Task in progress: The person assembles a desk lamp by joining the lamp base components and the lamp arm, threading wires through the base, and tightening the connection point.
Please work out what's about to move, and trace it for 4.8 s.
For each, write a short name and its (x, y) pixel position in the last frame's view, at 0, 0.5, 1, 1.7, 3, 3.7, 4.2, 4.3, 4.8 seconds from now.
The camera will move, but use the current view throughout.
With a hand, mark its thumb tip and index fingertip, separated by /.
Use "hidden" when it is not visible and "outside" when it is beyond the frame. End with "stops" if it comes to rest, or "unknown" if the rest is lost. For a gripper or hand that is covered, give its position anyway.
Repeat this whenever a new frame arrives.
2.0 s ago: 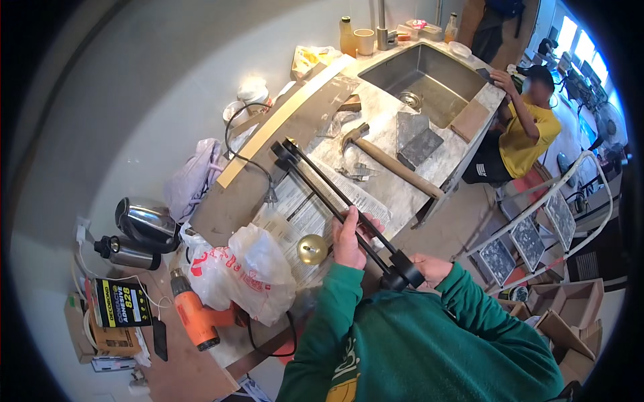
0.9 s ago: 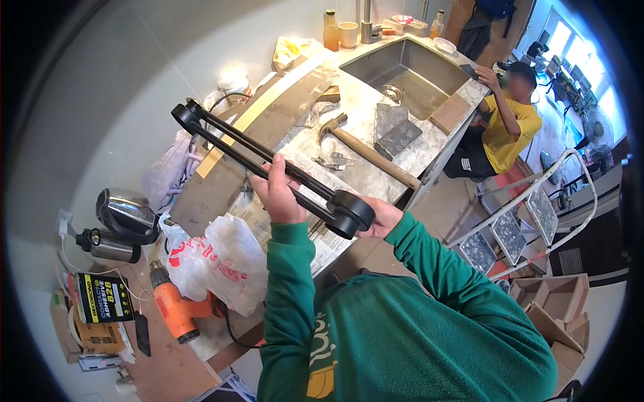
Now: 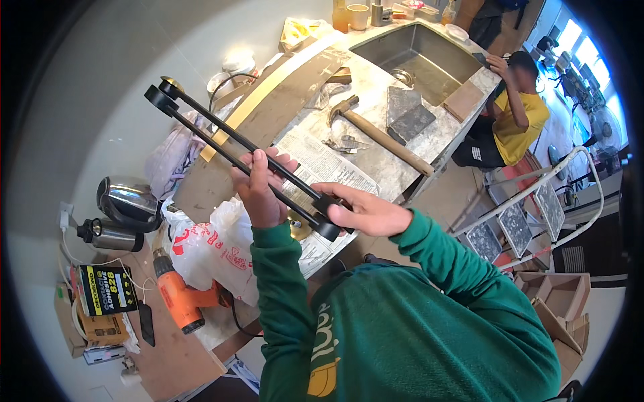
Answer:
black lamp arm with large and small round ends: (252, 148) (262, 147) (284, 125) (277, 119) (261, 198) (259, 255) (272, 275) (271, 275) (275, 270)
black lamp arm with medium and small round ends: (240, 164) (250, 170) (242, 180) (215, 223) (249, 204) (274, 237) (289, 251) (288, 251) (296, 253)
round brass cap with threaded stem: (172, 83) (177, 89) (196, 81) (185, 137) hidden hidden hidden hidden hidden
left hand: (254, 152)/(261, 151) (267, 160)/(261, 154) (249, 176)/(261, 156) (229, 257)/(243, 220) (215, 177)/(217, 174) (234, 179)/(253, 175) (261, 201)/(263, 183) (255, 203)/(261, 180) (257, 171)/(259, 154)
right hand: (329, 203)/(314, 192) (333, 206)/(326, 181) (356, 185)/(358, 152) (362, 126)/(349, 107) (286, 221)/(274, 232) (234, 133)/(245, 127) (251, 145)/(251, 135) (249, 148)/(246, 137) (254, 139)/(254, 136)

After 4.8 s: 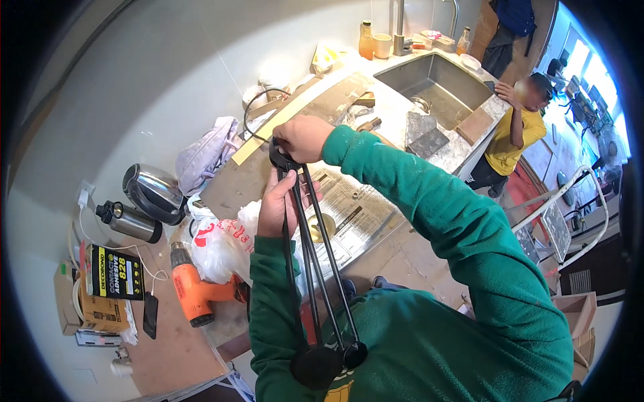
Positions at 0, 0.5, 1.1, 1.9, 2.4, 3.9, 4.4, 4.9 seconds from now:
black lamp arm with large and small round ends: (298, 266) (297, 268) (287, 251) (283, 233) (280, 235) (272, 234) (281, 243) (290, 255)
black lamp arm with medium and small round ends: (318, 253) (315, 256) (303, 254) (300, 244) (298, 246) (291, 244) (295, 247) (307, 247)
left hand: (292, 173)/(294, 159) (286, 178)/(293, 169) (274, 180)/(281, 175) (283, 174)/(289, 171) (282, 176)/(288, 173) (269, 173)/(277, 169) (269, 167)/(279, 164) (280, 176)/(282, 162)
right hand: (289, 147)/(289, 143) (287, 152)/(280, 153) (279, 159)/(274, 156) (284, 156)/(283, 151) (285, 161)/(282, 156) (266, 159)/(267, 153) (266, 151)/(265, 143) (279, 157)/(278, 150)

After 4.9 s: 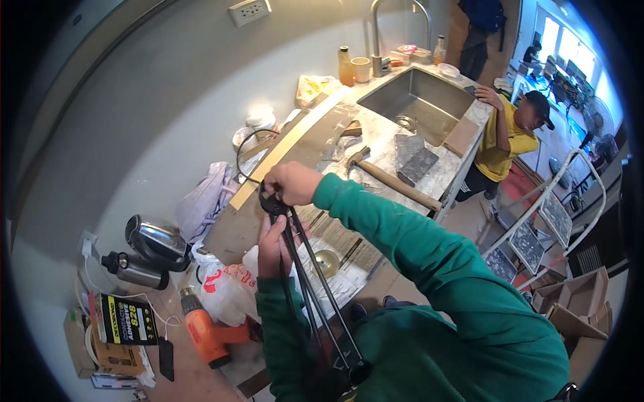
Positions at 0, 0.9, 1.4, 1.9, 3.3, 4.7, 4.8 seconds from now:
black lamp arm with large and small round ends: (300, 291) (282, 269) (290, 268) (293, 280) (292, 292) (308, 281) (314, 277)
black lamp arm with medium and small round ends: (316, 281) (300, 274) (307, 273) (304, 277) (309, 279) (323, 262) (326, 261)
left hand: (282, 217)/(282, 202) (274, 211)/(280, 203) (274, 205)/(283, 201) (265, 212)/(277, 209) (262, 214)/(275, 211) (263, 189)/(286, 190) (284, 201)/(298, 204)
right hand: (279, 198)/(277, 191) (272, 194)/(270, 187) (273, 189)/(268, 182) (272, 187)/(268, 180) (267, 198)/(280, 174) (304, 249)/(311, 208) (306, 245)/(314, 207)

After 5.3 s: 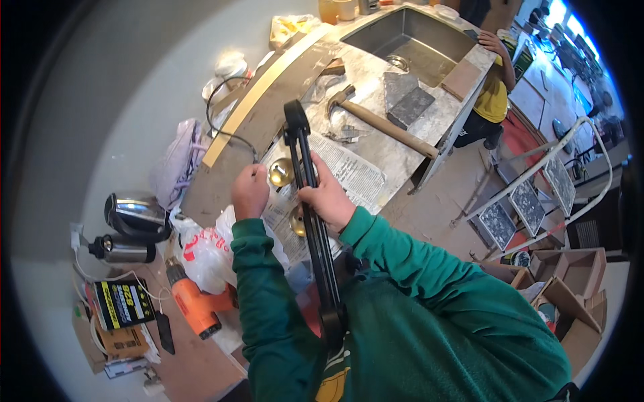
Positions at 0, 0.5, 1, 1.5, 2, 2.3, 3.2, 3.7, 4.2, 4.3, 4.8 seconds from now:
black lamp arm with large and small round ends: (312, 231) (295, 215) (270, 216) (271, 203) (272, 202) (278, 198) (258, 207) (246, 214) (239, 221) (236, 227) (248, 231)
black lamp arm with medium and small round ends: (319, 216) (306, 199) (332, 188) (326, 191) (307, 195) (305, 194) (314, 200) (311, 221) (305, 233) (298, 236) (291, 225)
left hand: (262, 166)/(266, 171) (289, 196)/(297, 195) (273, 209)/(279, 199) (280, 204)/(282, 192) (280, 200)/(283, 192) (289, 205)/(294, 193) (254, 192)/(267, 182) (246, 204)/(256, 197) (238, 217)/(247, 208) (234, 222)/(245, 212) (245, 228)/(260, 214)
right hand: (300, 195)/(310, 154) (278, 175)/(281, 141) (294, 161)/(305, 125) (300, 165)/(312, 133) (287, 178)/(301, 140) (289, 181)/(300, 147) (289, 174)/(300, 144) (300, 189)/(291, 195) (288, 197)/(282, 188) (273, 209)/(282, 181) (271, 204)/(276, 164)

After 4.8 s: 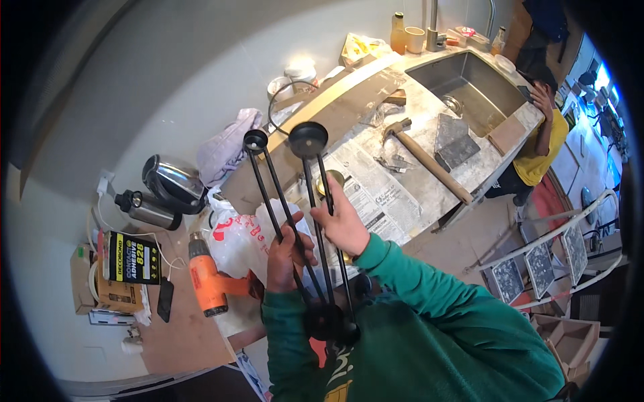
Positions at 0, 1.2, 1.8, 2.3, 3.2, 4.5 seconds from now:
black lamp arm with large and small round ends: (286, 229) (273, 241) (286, 223) (285, 221) (279, 224) (270, 233)
black lamp arm with medium and small round ends: (327, 233) (295, 244) (312, 235) (312, 235) (301, 230) (294, 232)
round brass cap with threaded stem: hidden (355, 240) (326, 243) (318, 245) (313, 234) (337, 227)
left hand: (285, 226)/(299, 216) (298, 252)/(293, 237) (325, 255)/(311, 233) (329, 264)/(314, 236) (327, 255)/(305, 233) (304, 248)/(290, 236)
right hand: (314, 210)/(327, 175) (358, 246)/(351, 239) (337, 249)/(327, 240) (327, 252)/(325, 240) (320, 244)/(318, 233) (328, 188)/(328, 179)

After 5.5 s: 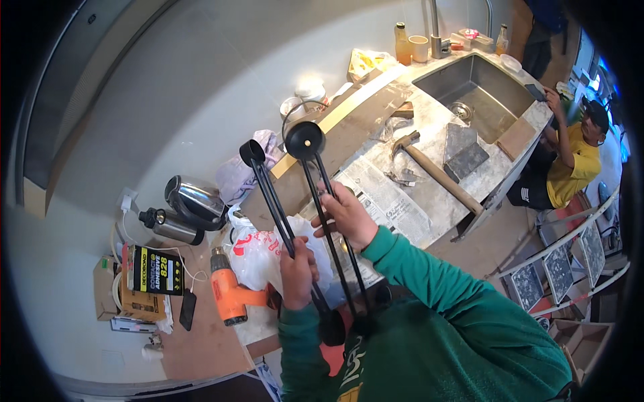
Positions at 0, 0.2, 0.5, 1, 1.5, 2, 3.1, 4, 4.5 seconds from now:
black lamp arm with large and small round ends: (289, 239) (294, 249) (321, 244) (316, 243) (328, 234) (301, 238) (224, 381) outside (207, 401)
black lamp arm with medium and small round ends: (334, 231) (346, 224) (349, 238) (360, 230) (347, 235) (319, 245) (232, 375) outside (212, 399)
left hand: (296, 239)/(305, 240) (298, 238)/(305, 241) (337, 236)/(319, 236) (327, 233)/(313, 229) (322, 235)/(324, 236) (315, 247)/(308, 249) (226, 375)/(228, 376) outside (207, 397)/(211, 398)
right hand: (324, 197)/(317, 189) (331, 190)/(321, 182) (336, 200)/(324, 192) (332, 195)/(334, 179) (331, 190)/(335, 199) (310, 208)/(303, 215) (232, 286)/(225, 278) (144, 279)/(137, 278) (145, 275)/(137, 251)

